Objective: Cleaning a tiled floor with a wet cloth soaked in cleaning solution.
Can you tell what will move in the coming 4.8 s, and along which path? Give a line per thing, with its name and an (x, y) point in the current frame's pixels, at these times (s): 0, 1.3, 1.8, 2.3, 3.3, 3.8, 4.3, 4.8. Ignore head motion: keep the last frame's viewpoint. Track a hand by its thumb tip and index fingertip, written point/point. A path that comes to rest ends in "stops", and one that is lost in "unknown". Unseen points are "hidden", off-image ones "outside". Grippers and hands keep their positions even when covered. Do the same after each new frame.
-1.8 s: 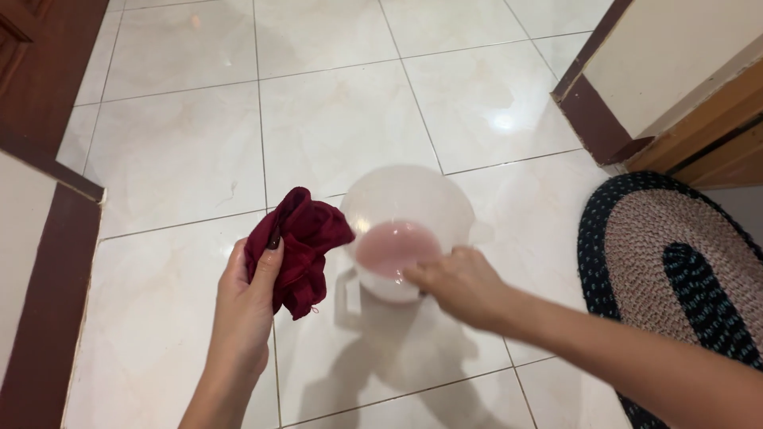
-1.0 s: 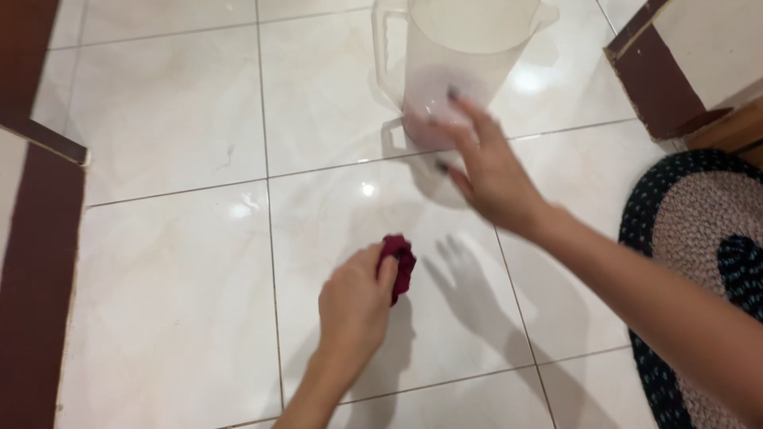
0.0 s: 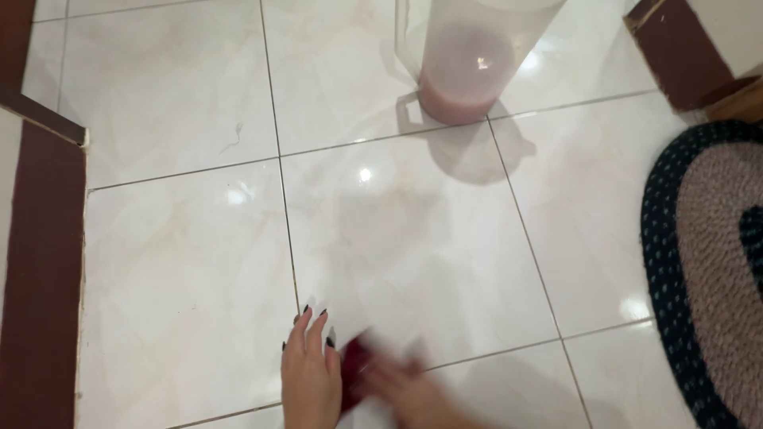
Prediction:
dark red cloth: (355, 372) (367, 135) (127, 214) (313, 301) (457, 286) (583, 342) outside (574, 416)
left hand: (327, 349)/(320, 316) (292, 382)/(259, 362) unknown
right hand: (391, 389)/(375, 370) (343, 135)/(358, 94) (114, 248)/(81, 199) (312, 300)/(289, 296) (456, 281)/(451, 254) (569, 319)/(604, 309) outside (561, 389)/(608, 410)

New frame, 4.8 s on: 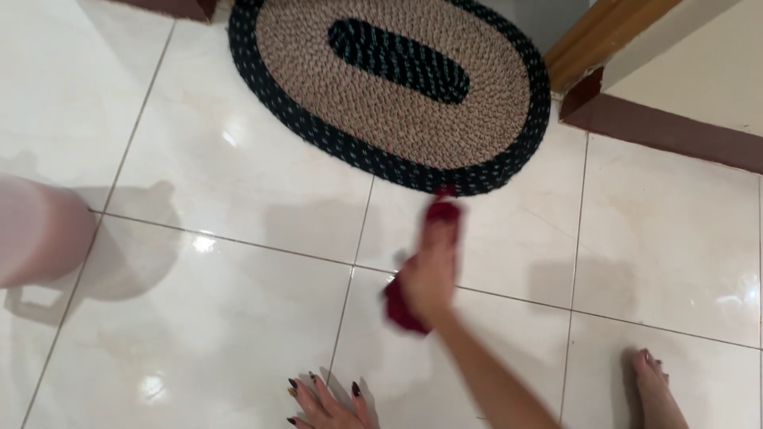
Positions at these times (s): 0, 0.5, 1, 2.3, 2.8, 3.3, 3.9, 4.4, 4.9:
dark red cloth: (426, 265) (431, 259) (405, 345) (478, 269) (544, 419) (462, 346) (550, 389) (612, 315) (609, 212)
left hand: (357, 388)/(314, 379) (357, 380)/(311, 369) (347, 386)/(310, 368) (342, 395)/(308, 375) (341, 392)/(310, 375) (343, 392)/(311, 375) (336, 388)/(307, 376) unknown
right hand: (403, 262)/(432, 233) (405, 256)/(424, 220) (403, 359)/(406, 319) (435, 275)/(471, 247) (535, 412)/(538, 377) (449, 349)/(454, 316) (547, 380)/(557, 349) (597, 304)/(620, 280) (587, 207)/(605, 177)

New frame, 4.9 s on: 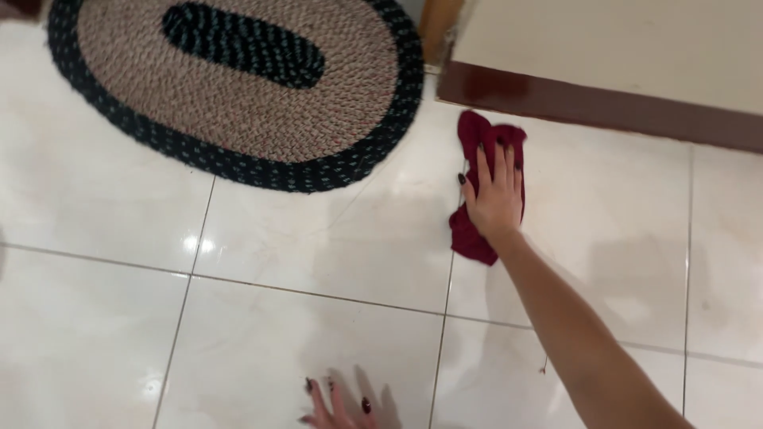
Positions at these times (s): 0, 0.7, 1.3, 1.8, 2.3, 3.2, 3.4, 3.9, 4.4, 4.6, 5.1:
dark red cloth: (486, 187) (385, 228) (626, 247) (483, 228) (602, 261) (676, 277) (657, 203) (641, 318) (636, 206) (556, 289) (757, 314)
left hand: (362, 396)/(331, 380) (377, 378)/(338, 370) (419, 394)/(388, 380) (449, 414)/(418, 413) (431, 426)/outside (489, 395)/(456, 392) (498, 393)/(465, 387) (513, 375)/(486, 359) (520, 372)/(492, 355) (526, 369)/(499, 350) (557, 369)/(533, 347)
right hand: (465, 183)/(481, 149) (367, 253)/(360, 212) (610, 238)/(613, 207) (466, 246)/(459, 202) (591, 251)/(575, 230) (658, 270)/(659, 241) (634, 195)/(656, 167) (645, 319)/(630, 289) (616, 200)/(630, 182) (550, 302)/(543, 270) (748, 318)/(751, 285)

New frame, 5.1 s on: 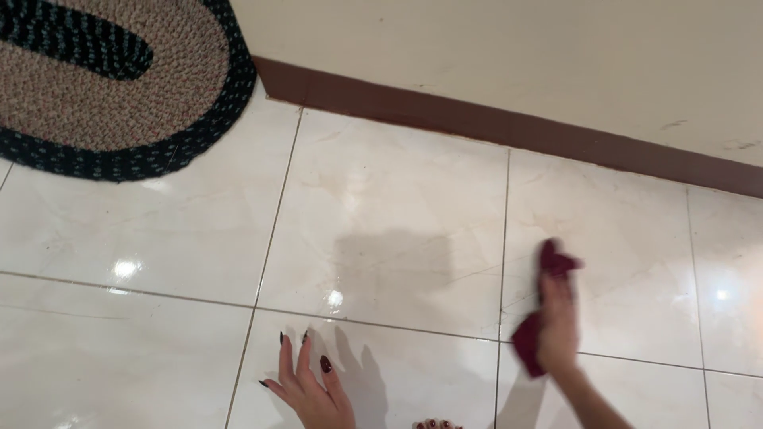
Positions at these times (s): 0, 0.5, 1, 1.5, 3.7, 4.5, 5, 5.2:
dark red cloth: (548, 309) (527, 263) (561, 274) (344, 310) outside outside (119, 395) (175, 360)
left hand: (323, 362)/(303, 340) (339, 360)/(320, 337) (330, 359)/(309, 336) (313, 361)/(291, 342) outside outside unknown
right hand: (544, 313)/(543, 280) (509, 261)/(531, 234) (553, 267)/(565, 242) (352, 320)/(331, 291) (307, 298)/(288, 277) (326, 273)/(314, 249) (258, 323)/(224, 305) (255, 340)/(226, 318)

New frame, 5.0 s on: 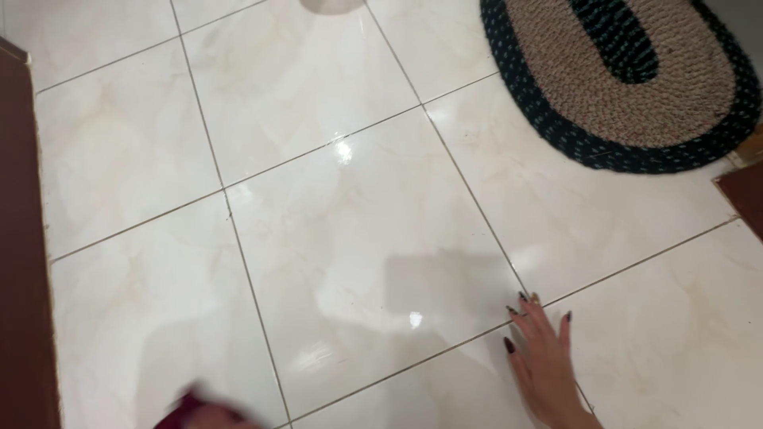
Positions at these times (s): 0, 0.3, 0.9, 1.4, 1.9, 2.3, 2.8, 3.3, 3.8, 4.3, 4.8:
dark red cloth: (393, 282) (439, 303) (250, 191) outside (320, 389) outside (390, 349) outside (448, 384) (304, 324) outside
right hand: (513, 352)/(513, 314) (486, 353)/(497, 320) (501, 359)/(507, 344) (490, 335)/(496, 304) (490, 341)/(493, 311) (487, 339)/(491, 307) (494, 353)/(490, 320) (537, 418)/(511, 372) outside outside/(472, 394) outside

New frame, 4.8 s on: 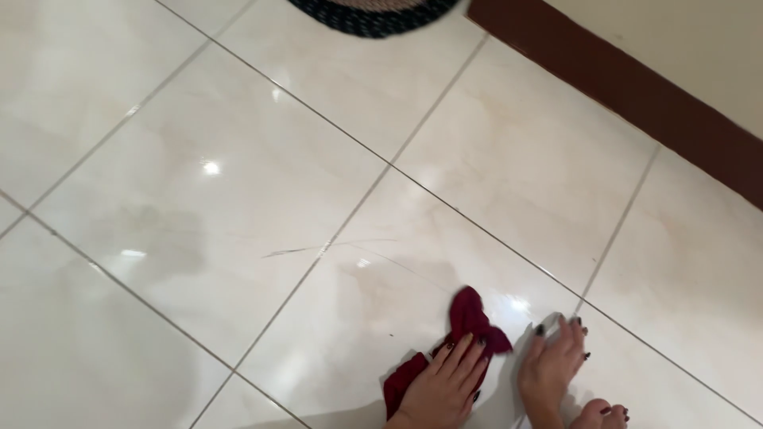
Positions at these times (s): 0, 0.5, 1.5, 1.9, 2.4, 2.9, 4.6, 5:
dark red cloth: (451, 357) (252, 277) (289, 252) (503, 284) (275, 246) (152, 275) (155, 158) (155, 158)
left hand: (464, 381)/(465, 339) (305, 260)/(277, 239) (343, 241)/(325, 219) (540, 298)/(545, 269) (312, 236)/(298, 210) (159, 251)/(125, 230) outside outside
right hand: (536, 333)/(558, 317) (539, 343)/(565, 326) (539, 347)/(568, 328) (538, 351)/(567, 328) (529, 349)/(557, 326) (286, 237)/(290, 199) unknown

